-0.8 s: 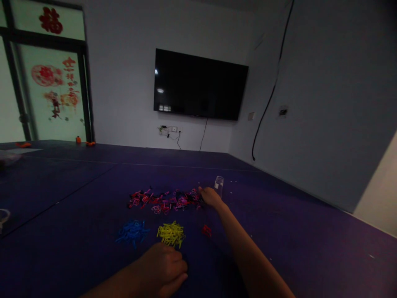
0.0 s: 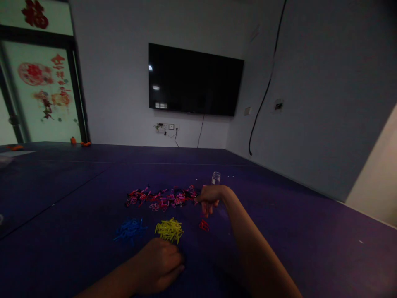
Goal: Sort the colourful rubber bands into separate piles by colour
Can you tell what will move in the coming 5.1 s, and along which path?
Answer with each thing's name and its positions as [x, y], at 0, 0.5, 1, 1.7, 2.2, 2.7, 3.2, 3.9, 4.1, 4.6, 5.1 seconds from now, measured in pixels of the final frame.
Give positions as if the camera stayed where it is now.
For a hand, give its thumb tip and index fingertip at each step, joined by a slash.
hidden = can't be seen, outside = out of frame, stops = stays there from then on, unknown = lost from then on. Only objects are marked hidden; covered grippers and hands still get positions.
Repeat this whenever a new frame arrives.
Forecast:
red rubber band: hidden hidden [194, 189] [198, 205] [219, 248] hidden hidden hidden hidden hidden hidden
left hand: [182, 269]/[180, 270] [181, 268]/[177, 272] [181, 269]/[178, 273] [181, 268]/[175, 272] [182, 266]/[180, 269] [219, 251]/[217, 246] [215, 244]/[215, 245] [220, 254]/[216, 254] [224, 260]/[219, 260] [232, 259]/[225, 238] [227, 256]/[219, 242]
right hand: [191, 203]/[205, 215] [195, 179]/[194, 190] [193, 184]/[194, 195] [200, 205]/[196, 203] [201, 204]/[197, 201] [199, 191]/[198, 189] [202, 180]/[203, 185] [196, 202]/[195, 198] [197, 200]/[195, 198] [204, 200]/[206, 202] [201, 201]/[199, 201]

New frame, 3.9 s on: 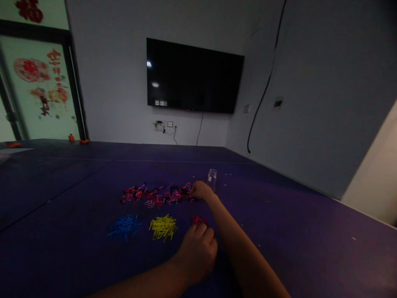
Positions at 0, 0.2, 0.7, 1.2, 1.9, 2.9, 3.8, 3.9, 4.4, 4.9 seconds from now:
left hand: [214, 249]/[211, 250] [218, 255]/[213, 255] [225, 254]/[220, 234] [220, 252]/[213, 238] [218, 254]/[214, 249] [217, 256]/[214, 254] [217, 245]/[207, 224] [217, 245]/[208, 225] [219, 247]/[210, 226] [220, 249]/[213, 227]
right hand: [192, 198]/[192, 195] [193, 197]/[192, 195] [200, 197]/[202, 198] [197, 198]/[196, 198] [188, 196]/[184, 196] [188, 196]/[189, 196] [198, 207]/[200, 206] [197, 199]/[198, 201] [191, 197]/[191, 197] [192, 196]/[192, 196]

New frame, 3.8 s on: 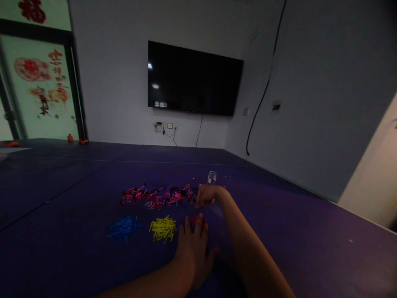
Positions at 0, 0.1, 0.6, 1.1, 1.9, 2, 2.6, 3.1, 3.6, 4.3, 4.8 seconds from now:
red rubber band: hidden hidden hidden [191, 198] [196, 207] [198, 210] hidden hidden hidden hidden hidden
left hand: [216, 247]/[207, 225] [216, 246]/[208, 226] [219, 249]/[210, 228] [220, 251]/[212, 228] [219, 255]/[214, 252] [219, 255]/[213, 252] [222, 256]/[216, 242] [219, 256]/[219, 247] stops
right hand: [198, 209]/[200, 208] [197, 201]/[197, 203] [191, 198]/[190, 198] [191, 198]/[192, 197] [197, 210]/[199, 210] [195, 210]/[196, 212] [192, 194]/[192, 199] [184, 199]/[181, 198] [190, 197]/[189, 198] [192, 196]/[190, 197] [190, 198]/[190, 201]

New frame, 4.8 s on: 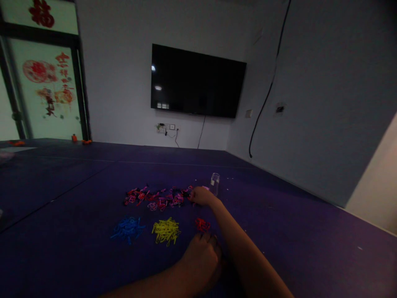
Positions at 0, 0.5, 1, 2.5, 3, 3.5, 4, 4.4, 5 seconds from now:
left hand: [224, 261]/[219, 251] [221, 261]/[219, 252] [224, 261]/[219, 248] [223, 258]/[213, 246] [231, 262]/[233, 251] [232, 277]/[230, 267] [232, 286]/[227, 280] [229, 285]/[223, 277] [228, 285]/[222, 276]
right hand: [192, 200]/[192, 203] [191, 200]/[190, 200] [195, 197]/[195, 199] [211, 203]/[207, 204] [197, 189]/[191, 188] [186, 195]/[184, 195] [189, 201]/[181, 200] [190, 202]/[181, 203] [188, 202]/[186, 202]

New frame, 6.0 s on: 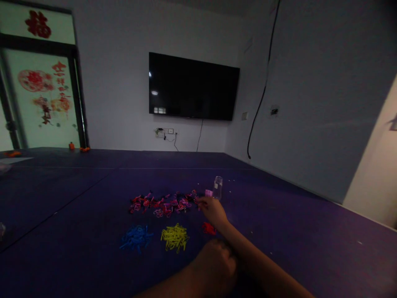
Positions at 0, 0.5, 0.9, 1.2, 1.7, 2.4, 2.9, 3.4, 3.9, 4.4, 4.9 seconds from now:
red rubber band: [198, 202] [207, 219] hidden hidden hidden hidden hidden hidden hidden hidden hidden
left hand: [237, 277]/[233, 270] [228, 258]/[222, 255] [227, 259]/[222, 257] [228, 262]/[223, 257] [230, 263]/[225, 252] [230, 260]/[223, 249] [231, 262]/[226, 251] [231, 261]/[227, 250] [234, 272]/[231, 270] [239, 273]/[236, 266] [241, 279]/[246, 249]
right hand: [202, 206]/[195, 204] [211, 217]/[204, 218] [209, 213]/[201, 213] [207, 214]/[197, 212] [209, 214]/[200, 211] [212, 211]/[205, 212] [208, 213]/[200, 213] [208, 212]/[201, 211] [202, 214]/[195, 211] [201, 212]/[193, 207] [189, 208]/[182, 207]

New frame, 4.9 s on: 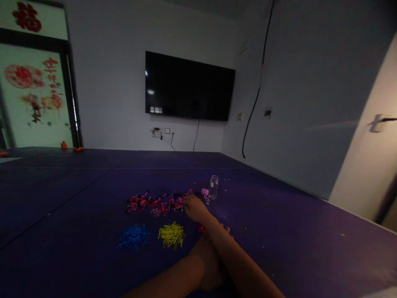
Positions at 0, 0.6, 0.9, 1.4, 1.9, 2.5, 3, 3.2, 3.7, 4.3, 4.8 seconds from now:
left hand: [235, 271]/[240, 243] [237, 268]/[239, 242] [236, 270]/[242, 245] [234, 272]/[240, 244] [238, 272]/[240, 243] [234, 269]/[237, 249] [230, 269]/[228, 261] [227, 273]/[221, 268] [228, 280]/[218, 273] stops
right hand: [185, 206]/[179, 206] [183, 212]/[177, 211] [183, 211]/[179, 211] [187, 206]/[182, 207] [193, 199]/[199, 215] [186, 201]/[189, 216] [185, 201]/[187, 213] [183, 203]/[183, 211] [179, 214]/[176, 212] [177, 213]/[171, 207] [177, 213]/[174, 209]

